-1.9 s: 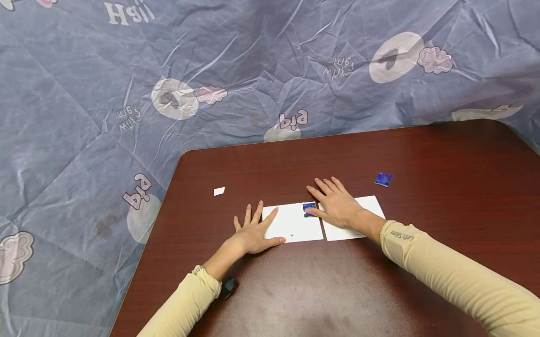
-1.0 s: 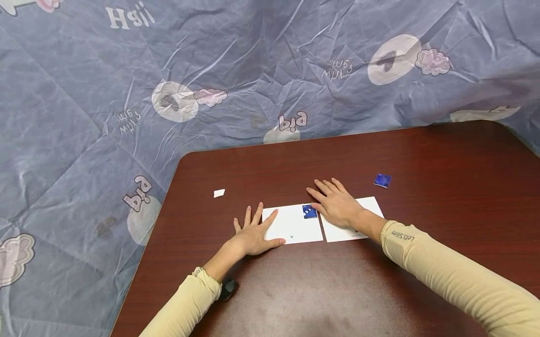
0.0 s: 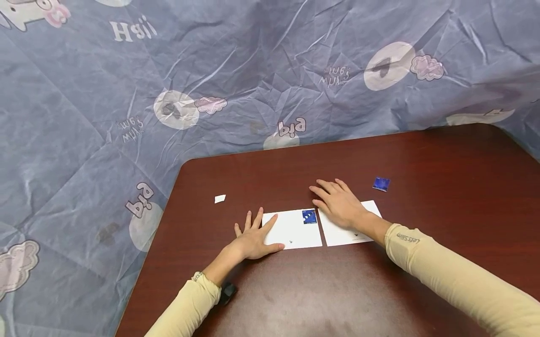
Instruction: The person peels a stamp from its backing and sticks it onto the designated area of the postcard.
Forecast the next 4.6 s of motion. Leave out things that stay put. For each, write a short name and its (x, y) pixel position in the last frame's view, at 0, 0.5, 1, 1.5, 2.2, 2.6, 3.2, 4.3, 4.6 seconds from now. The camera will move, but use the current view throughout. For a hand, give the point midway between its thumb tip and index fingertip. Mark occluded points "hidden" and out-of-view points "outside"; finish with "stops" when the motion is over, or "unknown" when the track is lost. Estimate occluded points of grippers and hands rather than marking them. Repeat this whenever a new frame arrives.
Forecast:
blue postage stamp: (381, 184) (380, 185) (380, 186) (387, 184) (415, 158) (376, 186) (323, 178) (313, 177) (312, 176)
right hand: (321, 194) (392, 177) (393, 185) (400, 182) (429, 156) (393, 181) (339, 175) (328, 171) (325, 173)

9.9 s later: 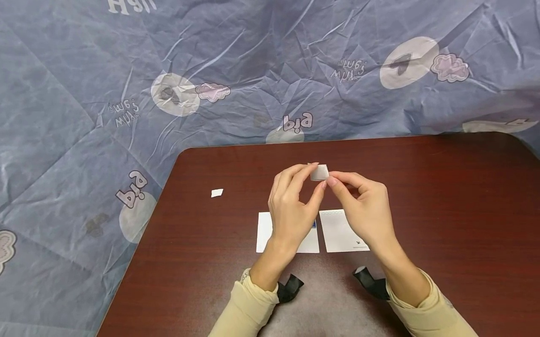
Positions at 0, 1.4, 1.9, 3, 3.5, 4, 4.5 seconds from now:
blue postage stamp: (320, 172) (327, 174) (329, 175) (330, 176) (330, 180) stops
white stamp backing paper: (320, 172) (327, 174) stops

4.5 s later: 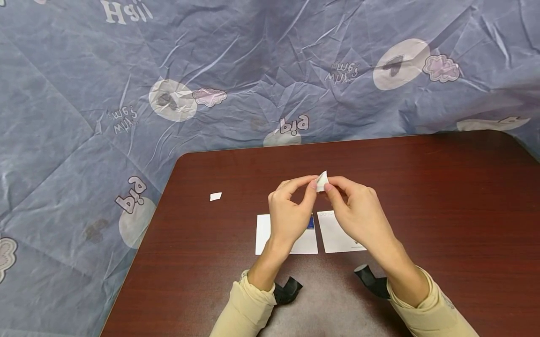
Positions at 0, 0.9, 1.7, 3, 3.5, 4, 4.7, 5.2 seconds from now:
blue postage stamp: (322, 182) (321, 182) (321, 182) (321, 181) (323, 181) (323, 180) (333, 173) (336, 173)
white stamp backing paper: (321, 179) (318, 178) (316, 178) (310, 177) (301, 173) (270, 165) (223, 179) (217, 192)
left hand: (322, 180) (320, 179) (318, 178) (312, 176) (302, 172) (270, 163) (225, 179) (219, 193)
right hand: (329, 186) (330, 185) (331, 185) (331, 186) (334, 185) (334, 185) (343, 180) (346, 179)

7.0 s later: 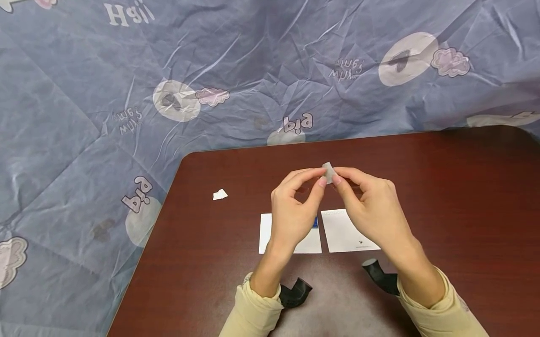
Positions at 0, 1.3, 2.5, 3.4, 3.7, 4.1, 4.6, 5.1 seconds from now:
blue postage stamp: (328, 173) (319, 174) (324, 182) (340, 190) (339, 190) (342, 191) (336, 185) (339, 186)
left hand: (331, 175) (317, 174) (320, 179) (338, 185) (339, 185) (338, 185) (334, 180) (335, 183)
right hand: (339, 176) (330, 178) (340, 176) (352, 177) (353, 180) (350, 180) (344, 175) (349, 176)

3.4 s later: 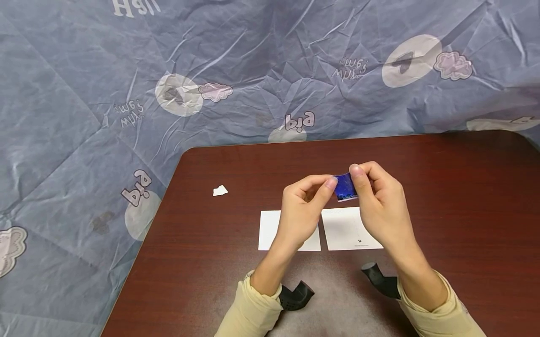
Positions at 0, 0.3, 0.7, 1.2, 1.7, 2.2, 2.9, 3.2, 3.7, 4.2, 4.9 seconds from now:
blue postage stamp: (345, 187) (344, 188) (347, 188) (341, 183) (344, 183) (342, 181) (352, 172) (357, 170) (359, 169) (351, 171) (359, 185)
left hand: (343, 182) (344, 182) (343, 183) (339, 178) (339, 180) (337, 178) (363, 210) (376, 231) (374, 236) (374, 243) (374, 244)
right hand: (357, 175) (359, 178) (355, 178) (350, 173) (354, 173) (353, 175) (363, 166) (367, 165) (369, 164) (362, 165) (370, 180)

